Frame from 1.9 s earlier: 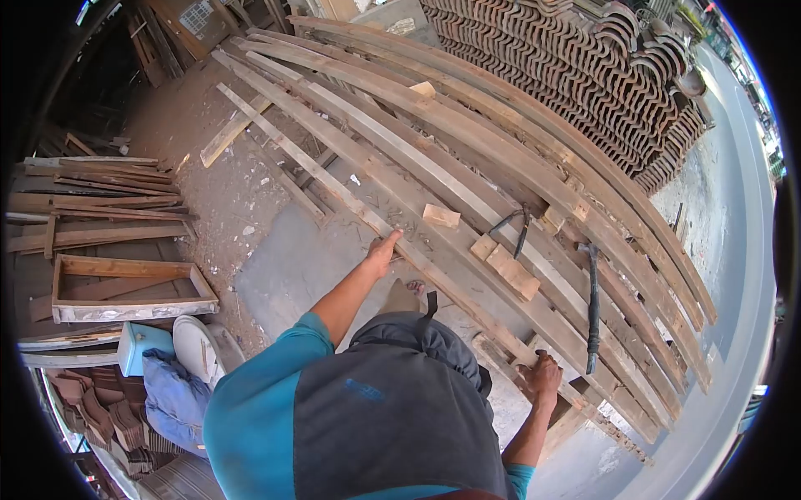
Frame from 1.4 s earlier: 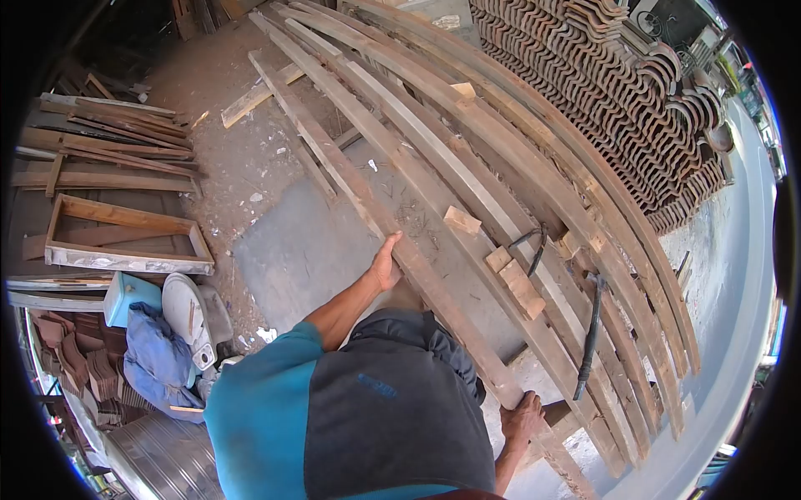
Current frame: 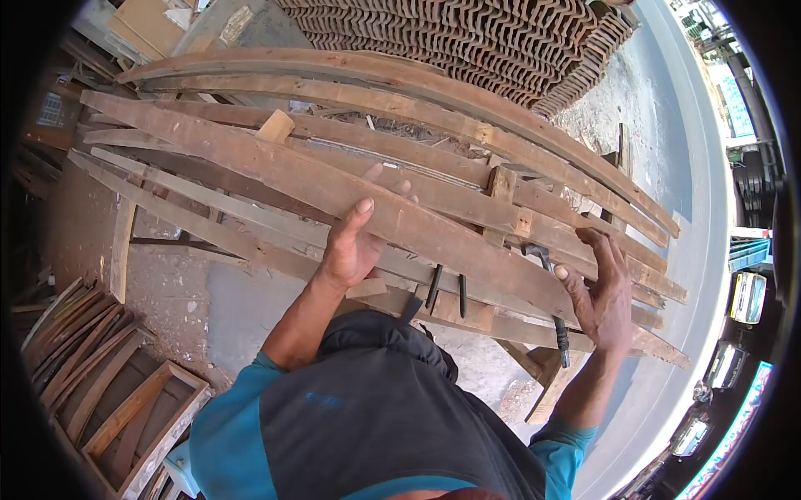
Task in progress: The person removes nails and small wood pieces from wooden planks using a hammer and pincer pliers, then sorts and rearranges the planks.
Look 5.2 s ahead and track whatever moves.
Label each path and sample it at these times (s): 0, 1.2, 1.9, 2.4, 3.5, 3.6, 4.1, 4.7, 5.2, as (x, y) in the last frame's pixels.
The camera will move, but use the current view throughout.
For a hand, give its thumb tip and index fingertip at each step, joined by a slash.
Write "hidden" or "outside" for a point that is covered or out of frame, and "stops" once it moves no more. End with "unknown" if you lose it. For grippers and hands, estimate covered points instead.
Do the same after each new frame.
long narrow wooden plank with nail holes: (413, 227) (420, 197) (422, 146) (407, 133) (409, 123) (400, 91) stops
long-handled pincer pliers: (448, 285) (448, 285) (448, 285) (448, 285) (448, 285) (448, 285) (448, 285) (454, 265) (424, 265)
left hand: (363, 199)/(382, 169) (338, 80)/(348, 94) (375, 104)/(373, 68) (345, 100)/(353, 69) (337, 89)/(335, 66) (324, 106)/(321, 86) (420, 300)/(403, 281) (439, 284)/(430, 286) (398, 278)/(385, 277)
right hand: (550, 274)/(586, 231) (492, 162)/(497, 132) (495, 138)/(493, 114) (492, 142)/(492, 114) (494, 146)/(502, 132) (505, 175)/(516, 165) (468, 312)/(483, 302) (446, 336)/(470, 316) (468, 315)/(487, 301)

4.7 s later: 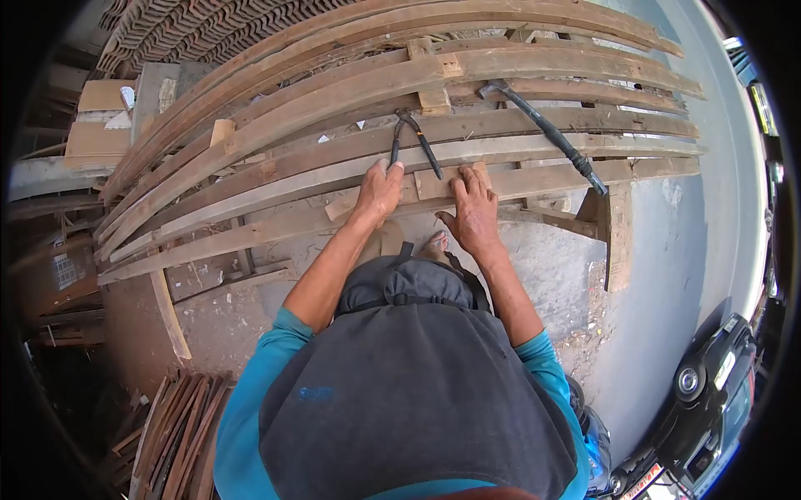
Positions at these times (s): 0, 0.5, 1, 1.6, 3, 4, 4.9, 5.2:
long wide light-brown plank: (363, 87) (363, 87) (363, 87) (304, 126) (333, 103) (255, 115) (259, 118) (262, 118)
long-handled pincer pliers: (409, 140) (381, 154) (377, 147) (370, 150) (355, 142) stops
left hand: (401, 163)/(400, 172) (356, 175)/(351, 185) (347, 172)/(347, 178) (342, 175)/(337, 186) (325, 176)/(322, 177) (219, 141)/(192, 129) (209, 156)/(195, 122) (201, 157)/(196, 126)
right hand: (444, 215)/(453, 179) (444, 175)/(457, 152) (370, 107)/(357, 64) (374, 103)/(352, 67) (378, 93)/(366, 70) (339, 86)/(352, 56) (367, 85)/(361, 57) (367, 80)/(355, 53)

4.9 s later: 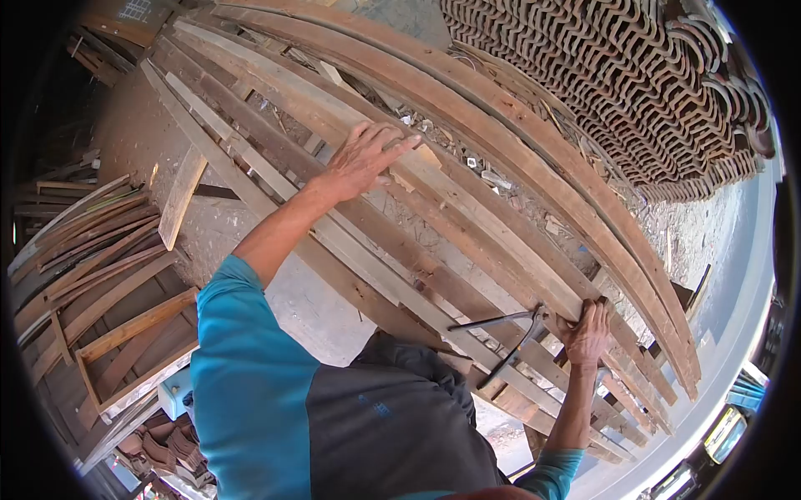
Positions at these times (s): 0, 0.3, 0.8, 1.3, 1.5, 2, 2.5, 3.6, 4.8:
long wide light-brown plank: (469, 206) (474, 214) (500, 166) (545, 138) (547, 141) stops
long reddish-brown plank with a white edge: (491, 200) (491, 200) (491, 200) (491, 200) (491, 200) (491, 200) (491, 200) (469, 196) (478, 185)
small pale wood block: (427, 156) (427, 156) (427, 156) (427, 156) (427, 156) (424, 170) (393, 214) (386, 217) (386, 217)
oblong weathered wood block: (592, 335) (592, 335) (592, 335) (592, 335) (592, 335) (590, 326) (592, 332) (605, 350) (624, 377)
left hand: (387, 179)/(418, 137) (374, 161)/(406, 127) (415, 122)/(449, 96) (466, 92)/(492, 73) (470, 99)/(494, 79) (423, 185)/(431, 148) (395, 233)/(403, 189) (417, 169)/(446, 139) (354, 127)/(345, 135)
right hand: (562, 317)/(586, 303) (567, 319)/(589, 296) (616, 304)/(635, 271) (635, 253)/(646, 223) (630, 252)/(645, 224) (595, 310)/(618, 300) (583, 337)/(612, 329) (600, 346)/(618, 342) (608, 384)/(637, 373)

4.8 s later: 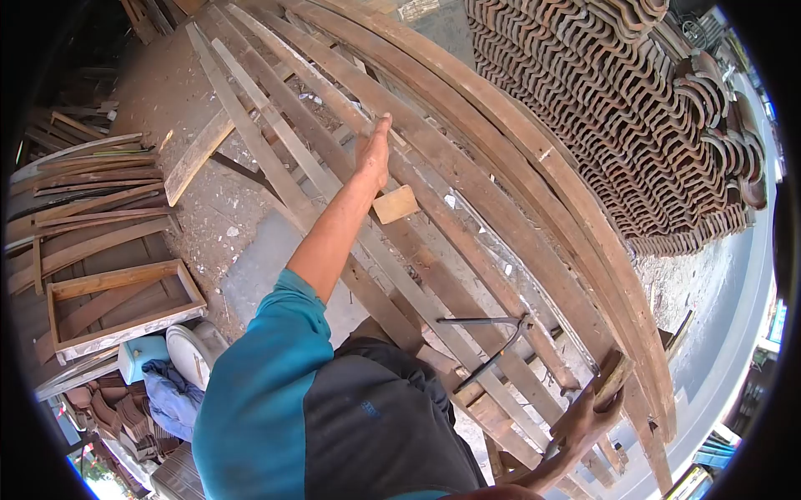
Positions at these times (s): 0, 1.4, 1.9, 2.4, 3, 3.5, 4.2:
long reddish-brown plank with a white edge: (482, 200) (462, 277) (444, 393) (396, 385) (378, 369) (390, 388) (405, 390)
oblong weathered wood block: (607, 381) (585, 446) outside outside (433, 480) stops
claw hammer with dark handle: (567, 420) (567, 420) (567, 420) (567, 420) (567, 420) (552, 451) (528, 487)
left hand: (389, 116)/(375, 126) (378, 129)/(394, 133) (285, 254)/(309, 248) (274, 283)/(294, 279) (280, 284)/(303, 282) (343, 406)/(346, 387) (375, 416)/(404, 418)
right hand: (591, 388)/(619, 383) (577, 448)/(596, 443) outside outside (435, 489)/(445, 491) (531, 478)/(547, 485) outside

